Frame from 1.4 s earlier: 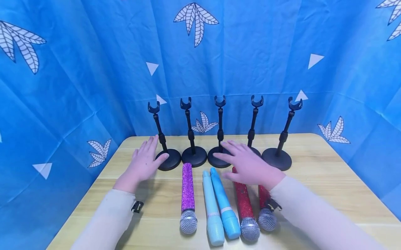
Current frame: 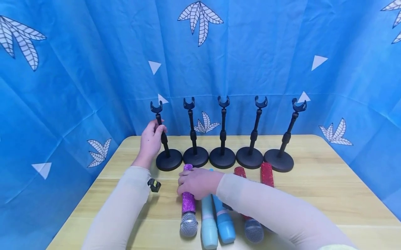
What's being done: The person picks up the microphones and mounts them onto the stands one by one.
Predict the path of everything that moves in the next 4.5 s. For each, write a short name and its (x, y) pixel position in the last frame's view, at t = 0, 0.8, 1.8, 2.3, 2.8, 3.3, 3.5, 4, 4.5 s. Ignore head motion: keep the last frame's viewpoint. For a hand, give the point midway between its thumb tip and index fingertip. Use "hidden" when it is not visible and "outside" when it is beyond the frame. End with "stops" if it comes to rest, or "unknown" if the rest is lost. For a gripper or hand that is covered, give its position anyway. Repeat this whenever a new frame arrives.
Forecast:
purple glitter microphone: (189, 200) (179, 177) (218, 125) (216, 127) (206, 133) (205, 124) (207, 123) (204, 130) (202, 144)
black microphone stand: (164, 138) (162, 148) (198, 171) (204, 175) (204, 176) (204, 176) (204, 176) (204, 177) (204, 183)
left hand: (159, 123) (159, 134) (199, 161) (205, 165) (206, 164) (206, 166) (206, 165) (206, 166) (202, 159)
right hand: (184, 197) (176, 174) (209, 124) (206, 124) (197, 130) (191, 132) (190, 135) (190, 137) (190, 140)

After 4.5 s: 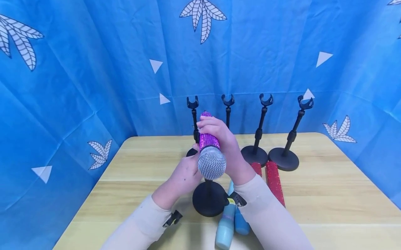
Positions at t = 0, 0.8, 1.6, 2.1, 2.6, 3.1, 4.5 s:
black microphone stand: (209, 184) (209, 187) (208, 184) (208, 186) (207, 186) (208, 188) (205, 191)
left hand: (207, 160) (206, 160) (206, 156) (207, 160) (206, 172) (206, 169) (204, 167)
right hand: (196, 139) (195, 140) (202, 139) (214, 182) (210, 199) stops

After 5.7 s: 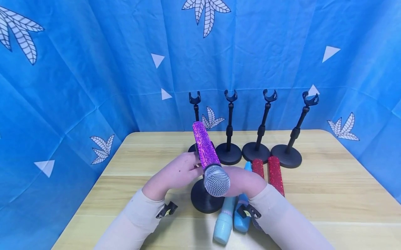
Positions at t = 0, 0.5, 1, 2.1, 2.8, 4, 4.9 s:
purple glitter microphone: (209, 156) (207, 155) (207, 156) (207, 156) (207, 156) (208, 157) (187, 151)
black microphone stand: (204, 193) (206, 200) (206, 201) (206, 200) (207, 200) (209, 201) (193, 190)
left hand: (208, 166) (205, 170) (206, 170) (206, 172) (207, 173) (200, 199) (184, 199)
right hand: (207, 181) (210, 190) (211, 192) (212, 190) (212, 190) (222, 201) (203, 205)

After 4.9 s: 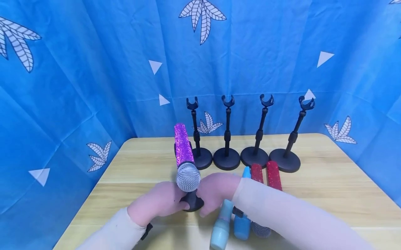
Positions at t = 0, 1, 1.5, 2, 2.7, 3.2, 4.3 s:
purple glitter microphone: (185, 156) (156, 125) (156, 121) stops
black microphone stand: (191, 196) (163, 148) (164, 145) (163, 145) (164, 140) stops
pale mint microphone: (224, 216) (224, 216) (224, 216) (224, 216) (224, 216) (226, 215) (237, 141)
black microphone stand: (196, 135) (196, 135) (196, 135) (196, 135) (196, 135) (200, 137) (218, 163)
left hand: (183, 205) (161, 173) (161, 168) (165, 165) (189, 130) (196, 125) (213, 156)
right hand: (202, 211) (169, 173) (169, 168) (174, 170) (222, 201) (223, 213) (234, 145)

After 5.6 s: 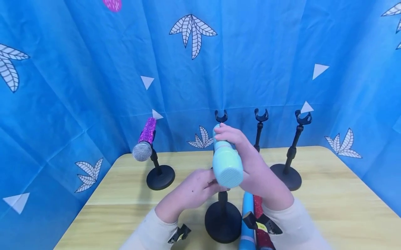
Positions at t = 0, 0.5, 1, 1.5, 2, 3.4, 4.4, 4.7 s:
pale mint microphone: (225, 154) (225, 150) (222, 146) (220, 164) (221, 164) (211, 159) (212, 159) (215, 158)
black microphone stand: (223, 196) (222, 195) (222, 196) (222, 204) (221, 205) (214, 202) stops
left hand: (226, 184) (225, 183) (223, 186) (220, 181) (220, 182) (214, 179) (214, 187) (216, 186)
right hand: (214, 154) (213, 153) (212, 152) (210, 158) (214, 157) (219, 203) (220, 222) (219, 222)

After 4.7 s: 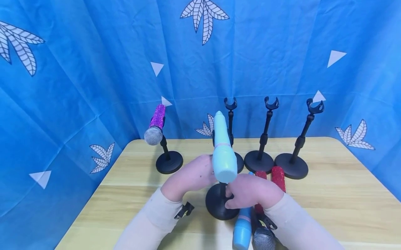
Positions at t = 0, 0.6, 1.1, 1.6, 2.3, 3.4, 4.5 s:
pale mint microphone: (223, 147) (222, 148) (222, 148) (222, 146) (222, 150) (223, 155) (225, 164)
black microphone stand: (222, 188) (223, 190) (223, 191) (224, 189) (224, 193) (223, 197) (223, 201)
right hand: (226, 206) (224, 201) (226, 203) (230, 203) (229, 202) (224, 198) (224, 196)

